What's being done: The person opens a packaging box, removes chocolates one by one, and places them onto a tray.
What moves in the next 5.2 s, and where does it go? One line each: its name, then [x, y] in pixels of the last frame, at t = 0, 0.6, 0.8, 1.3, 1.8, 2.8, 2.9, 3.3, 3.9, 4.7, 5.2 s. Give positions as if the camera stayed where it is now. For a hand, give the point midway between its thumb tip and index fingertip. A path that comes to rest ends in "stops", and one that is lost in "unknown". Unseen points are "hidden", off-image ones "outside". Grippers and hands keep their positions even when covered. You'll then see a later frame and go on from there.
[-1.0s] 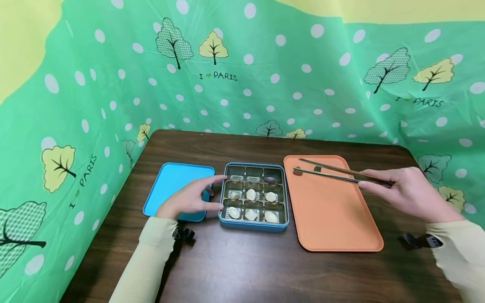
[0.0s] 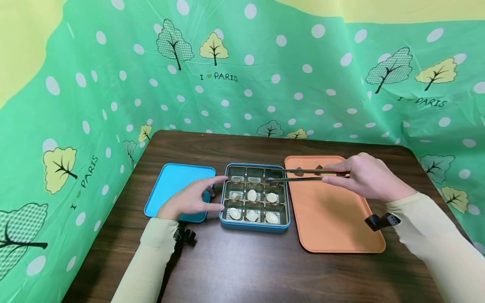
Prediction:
metal tongs: [307, 175] [303, 174] [300, 174] [296, 175] [298, 175] [303, 177] [303, 177] [305, 178] [307, 178] [317, 174] [342, 170]
oval dark chocolate: [271, 180] [271, 180] [271, 180] [271, 180] [271, 180] [271, 178] [271, 179] [271, 178] [272, 177] [278, 170] [300, 161]
right hand: [331, 176] [324, 176] [320, 176] [317, 181] [318, 180] [321, 179] [322, 179] [324, 181] [326, 182] [339, 179] [365, 176]

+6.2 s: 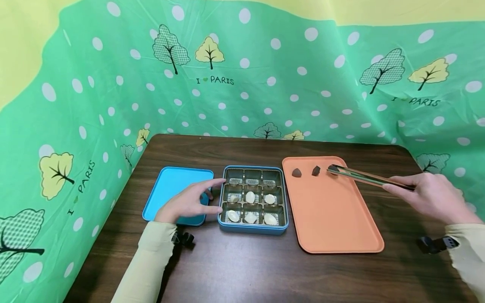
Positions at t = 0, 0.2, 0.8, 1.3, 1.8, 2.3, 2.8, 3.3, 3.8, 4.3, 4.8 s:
metal tongs: [373, 179] [372, 179] [377, 177] [352, 175] [312, 181] [278, 188] [264, 188] [258, 187] stops
right hand: [396, 183] [394, 183] [400, 181] [377, 180] [339, 185] [304, 187] [295, 192] [279, 184] [277, 183] stops

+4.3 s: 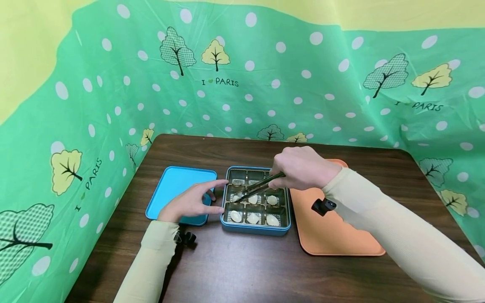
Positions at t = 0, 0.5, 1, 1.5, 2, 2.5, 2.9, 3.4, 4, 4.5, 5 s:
metal tongs: [259, 186] [259, 186] [258, 186] [258, 186] [262, 186] [276, 179] [296, 178] [326, 180] [341, 190] [340, 192] [344, 191]
rectangular white chocolate: [236, 198] [236, 198] [236, 198] [236, 196] [237, 194] [243, 187] [259, 181] [284, 179] [301, 188] stops
right hand: [278, 183] [278, 184] [277, 183] [276, 184] [282, 183] [302, 184] [318, 179] [349, 182] [364, 194] [363, 195] [369, 194]

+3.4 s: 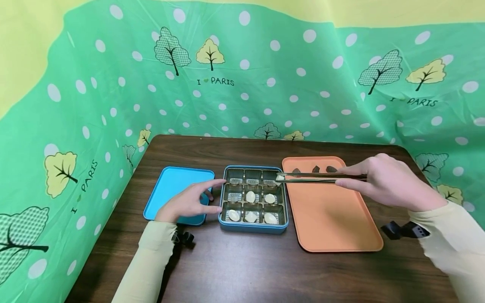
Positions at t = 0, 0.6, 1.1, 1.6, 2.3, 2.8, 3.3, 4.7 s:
metal tongs: [322, 178] [337, 188] [336, 189] [341, 188] [336, 184] [315, 187] [297, 193] [274, 194]
rectangular white chocolate: [280, 178] [298, 186] stops
right hand: [345, 179] [360, 190] [359, 192] [365, 191] [361, 186] [341, 191] [319, 197] [301, 203]

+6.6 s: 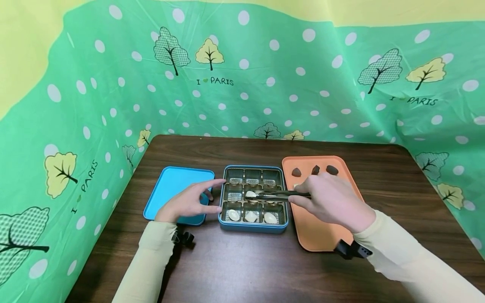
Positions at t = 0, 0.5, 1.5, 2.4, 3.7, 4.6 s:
metal tongs: [279, 195] [284, 192] [326, 183] [347, 189] [353, 184] [322, 191]
oval white chocolate: [250, 194] [254, 189] [288, 176] [314, 185] stops
right hand: [303, 205] [308, 200] [348, 188] [369, 196] [373, 189] [346, 194]

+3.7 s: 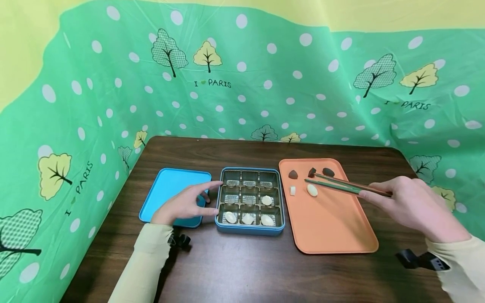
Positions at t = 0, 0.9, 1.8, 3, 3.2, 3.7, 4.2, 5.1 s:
metal tongs: [349, 186] [318, 192] [303, 198] [290, 198] [290, 199] [291, 199] [293, 200] [299, 201]
right hand: [369, 191] [342, 196] [326, 200] [312, 208] [314, 209] [315, 209] [316, 209] [321, 208]

